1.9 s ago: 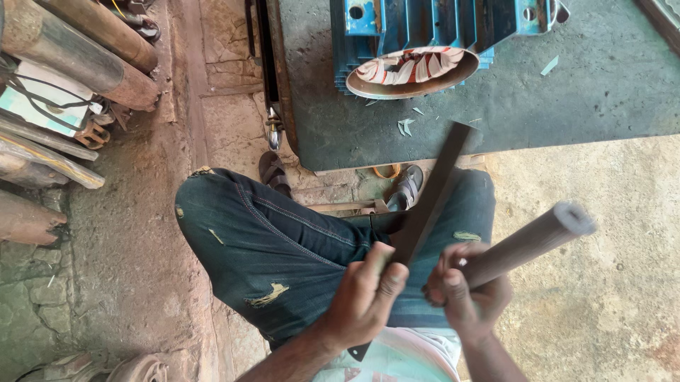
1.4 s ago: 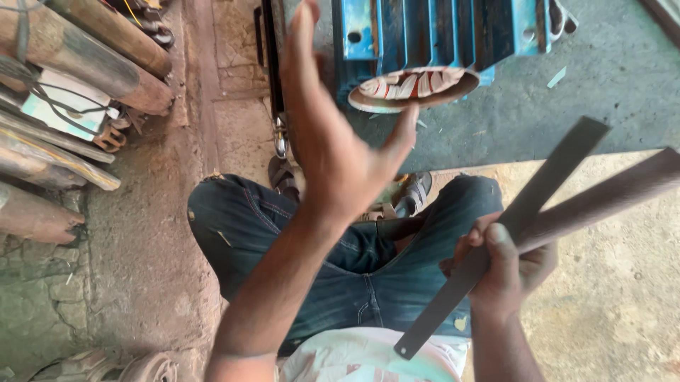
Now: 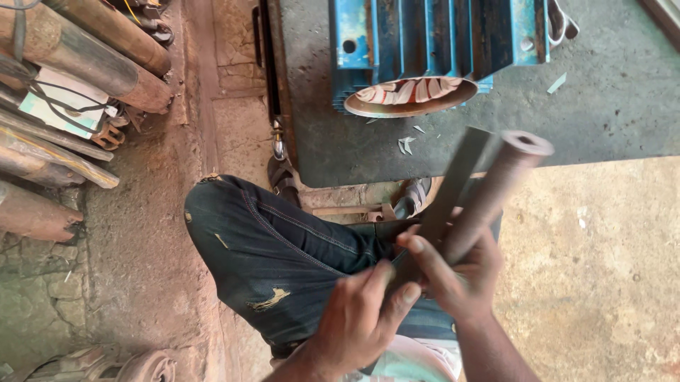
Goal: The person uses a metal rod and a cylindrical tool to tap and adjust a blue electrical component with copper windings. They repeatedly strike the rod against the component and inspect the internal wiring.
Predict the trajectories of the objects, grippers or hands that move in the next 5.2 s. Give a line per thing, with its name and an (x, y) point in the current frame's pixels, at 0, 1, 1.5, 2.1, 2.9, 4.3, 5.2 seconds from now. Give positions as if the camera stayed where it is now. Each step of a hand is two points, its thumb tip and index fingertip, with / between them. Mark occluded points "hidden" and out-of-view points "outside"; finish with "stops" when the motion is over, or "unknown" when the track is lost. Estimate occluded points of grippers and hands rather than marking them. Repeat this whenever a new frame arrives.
flat dark hacksaw blade: (427, 242) (407, 231) (403, 231) (400, 227) (401, 235) (406, 226) (412, 220)
hollow metal cylinder: (484, 204) (607, 182) (476, 179) (522, 176) (465, 185) (506, 181) (470, 173)
left hand: (414, 286)/(399, 277) (402, 224)/(418, 240) (395, 222)/(412, 238) (393, 233)/(411, 242) (388, 243)/(410, 253) (398, 225)/(418, 238) (403, 223)/(429, 230)
right hand: (422, 240)/(437, 220) (557, 230)/(566, 193) (477, 222)/(507, 168) (499, 210)/(539, 163) (463, 229)/(486, 174) (504, 233)/(533, 176) (475, 217)/(495, 159)

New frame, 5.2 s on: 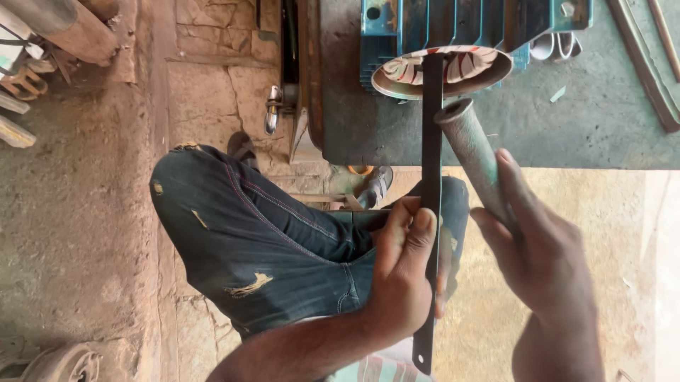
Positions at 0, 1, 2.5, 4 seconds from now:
flat dark hacksaw blade: (430, 212) (425, 222) (434, 216) (440, 226)
hollow metal cylinder: (482, 172) (499, 176) (569, 172) (507, 178)
left hand: (423, 214)/(445, 224) (417, 228)/(433, 240) (426, 214)/(450, 226) (428, 239)/(449, 254)
right hand: (480, 214)/(512, 161) (488, 211)/(526, 156) (546, 221)/(600, 166) (516, 234)/(539, 169)

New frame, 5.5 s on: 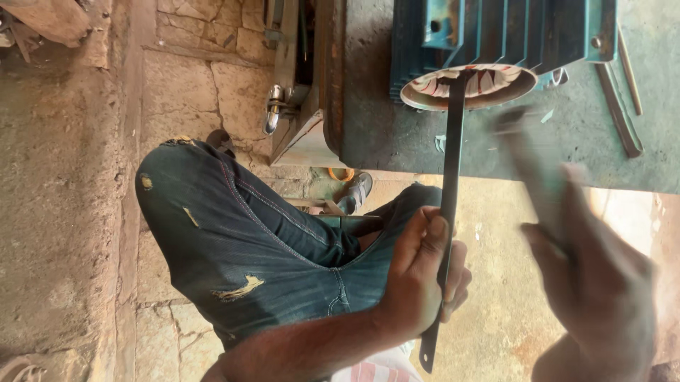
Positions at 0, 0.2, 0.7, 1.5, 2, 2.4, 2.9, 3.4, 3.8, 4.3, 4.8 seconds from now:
flat dark hacksaw blade: (447, 221) (444, 222) (446, 218) (446, 212) (440, 228) (449, 216) (451, 218) (451, 219) (456, 220) (452, 219) (458, 211)
hollow metal cylinder: (540, 183) (496, 179) (499, 181) (528, 180) (524, 194) (544, 197) (552, 195) (670, 177) (511, 171) (537, 186) (502, 176)
blue finned motor stator with windings: (475, 45) (475, 45) (475, 45) (475, 45) (475, 45) (475, 45) (475, 45) (475, 45) (475, 45) (470, 61) (495, 67)
left hand: (438, 217)/(456, 234) (436, 225)/(456, 239) (438, 206)/(456, 227) (439, 204)/(457, 225) (429, 258)/(448, 265) (439, 221)/(457, 237) (442, 216)/(461, 234) (443, 214)/(461, 236) (447, 213)/(458, 244) (445, 207)/(456, 231) (451, 209)/(466, 221)
right hand: (526, 221)/(571, 164) (499, 226)/(525, 169) (500, 222)/(528, 162) (515, 218)/(556, 157) (513, 237)/(549, 180) (526, 237)/(568, 181) (532, 235)/(582, 182) (612, 233)/(612, 241) (523, 222)/(539, 183) (525, 223)/(562, 174) (512, 214)/(554, 164)

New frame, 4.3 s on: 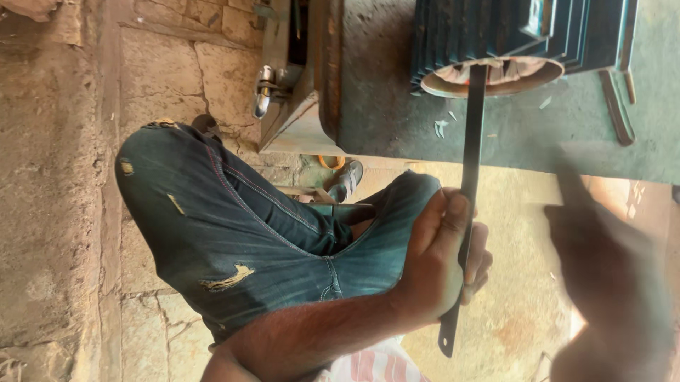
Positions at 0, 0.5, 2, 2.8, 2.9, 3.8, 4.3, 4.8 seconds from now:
flat dark hacksaw blade: (467, 208) (473, 200) (475, 212) (492, 217) (486, 220) (480, 223) (473, 222) (475, 223)
hollow metal cylinder: (558, 175) (520, 164) (595, 156) (527, 166) (504, 169) (623, 161) (503, 168) (497, 163)
blue finned motor stator with windings: (497, 36) (519, 44) (514, 43) (510, 36) (504, 34) (511, 40) (498, 35) (500, 32)
left hand: (460, 196)/(471, 221) (466, 198)/(481, 211) (472, 226)/(480, 233) (489, 228)/(500, 237) (486, 228)/(496, 237) (481, 237)/(488, 240) (473, 234)/(480, 246) (473, 238)/(479, 250)
right hand: (543, 214)/(585, 162) (529, 204)/(577, 152) (557, 195)/(621, 151) (519, 196)/(561, 145) (491, 204)/(529, 155) (562, 200)/(610, 157) (492, 211)/(528, 159) (487, 209)/(521, 158)

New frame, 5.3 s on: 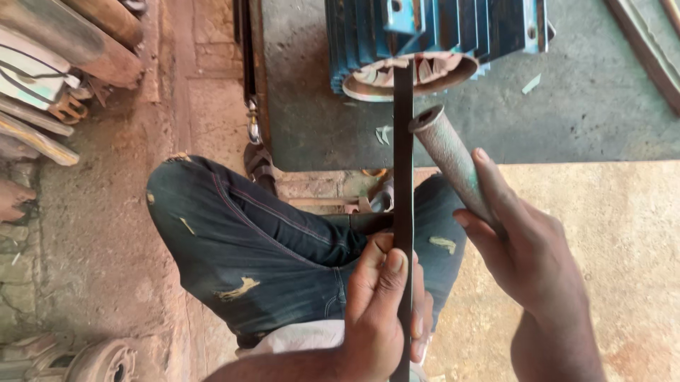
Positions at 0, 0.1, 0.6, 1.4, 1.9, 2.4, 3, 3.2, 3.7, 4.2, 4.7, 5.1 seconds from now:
flat dark hacksaw blade: (403, 236) (402, 236) (417, 217) (415, 218) (408, 227) (412, 226) (419, 225) (422, 225) (418, 219) (422, 212) (423, 212) (428, 209)
hollow metal cylinder: (458, 173) (457, 177) (460, 164) (514, 162) (449, 182) (459, 179) (482, 177) (484, 177) (480, 180) (570, 159) (531, 157) (519, 165)
blue finned motor stator with windings: (414, 38) (412, 41) (440, 35) (421, 44) (412, 40) (436, 42) (431, 41) stops
left hand: (395, 253)/(414, 263) (395, 246)/(414, 260) (408, 224)/(429, 232) (407, 223)/(426, 237) (401, 245)/(420, 257) (405, 245)/(422, 255) (412, 242)/(429, 251) (415, 238)/(433, 248) (411, 232)/(430, 244) (419, 209)/(436, 222) (421, 210)/(438, 225) (425, 212)/(442, 226)
right hand: (455, 223)/(480, 160) (458, 224)/(484, 163) (476, 212)/(504, 155) (492, 199)/(534, 138) (450, 229)/(472, 167) (453, 226)/(481, 163) (469, 222)/(507, 164) (470, 222)/(506, 165) (466, 222)/(502, 165) (506, 206)/(542, 153) (508, 205)/(560, 147) (501, 211)/(549, 156)

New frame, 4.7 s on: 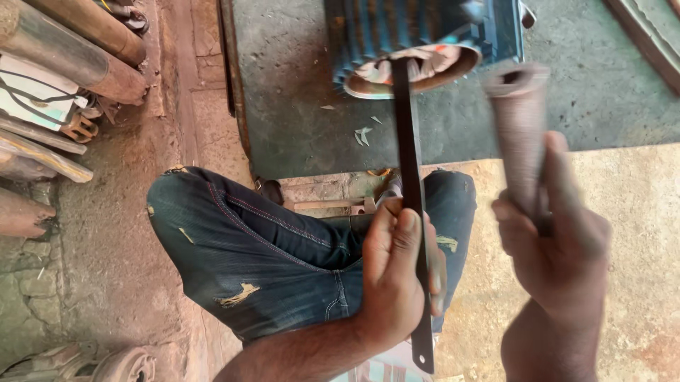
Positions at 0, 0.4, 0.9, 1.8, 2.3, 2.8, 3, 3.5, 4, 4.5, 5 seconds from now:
hollow metal cylinder: (524, 151) (513, 160) (510, 163) (526, 158) (462, 156) (510, 158) (464, 156) (497, 157) (461, 162) (472, 153) (466, 143)
blue finned motor stator with windings: (412, 36) (413, 38) (417, 39) (417, 39) (417, 39) (417, 39) (412, 38) (403, 38) (415, 29) (419, 22) (411, 29)
left hand: (410, 211)/(430, 225) (415, 212)/(434, 226) (411, 208)/(428, 220) (411, 211)/(431, 224) (411, 207)/(432, 222) (411, 210)/(435, 224) (410, 207)/(430, 223) (408, 211)/(432, 222) (414, 237)/(441, 246) (408, 229)/(432, 241) (408, 206)/(429, 221)
right hand: (503, 202)/(553, 139) (497, 208)/(543, 150) (492, 211)/(539, 151) (503, 208)/(557, 150) (469, 207)/(497, 144) (482, 203)/(522, 142) (469, 207)/(493, 143) (500, 207)/(530, 147) (468, 208)/(488, 146) (469, 201)/(492, 140) (474, 197)/(488, 132)

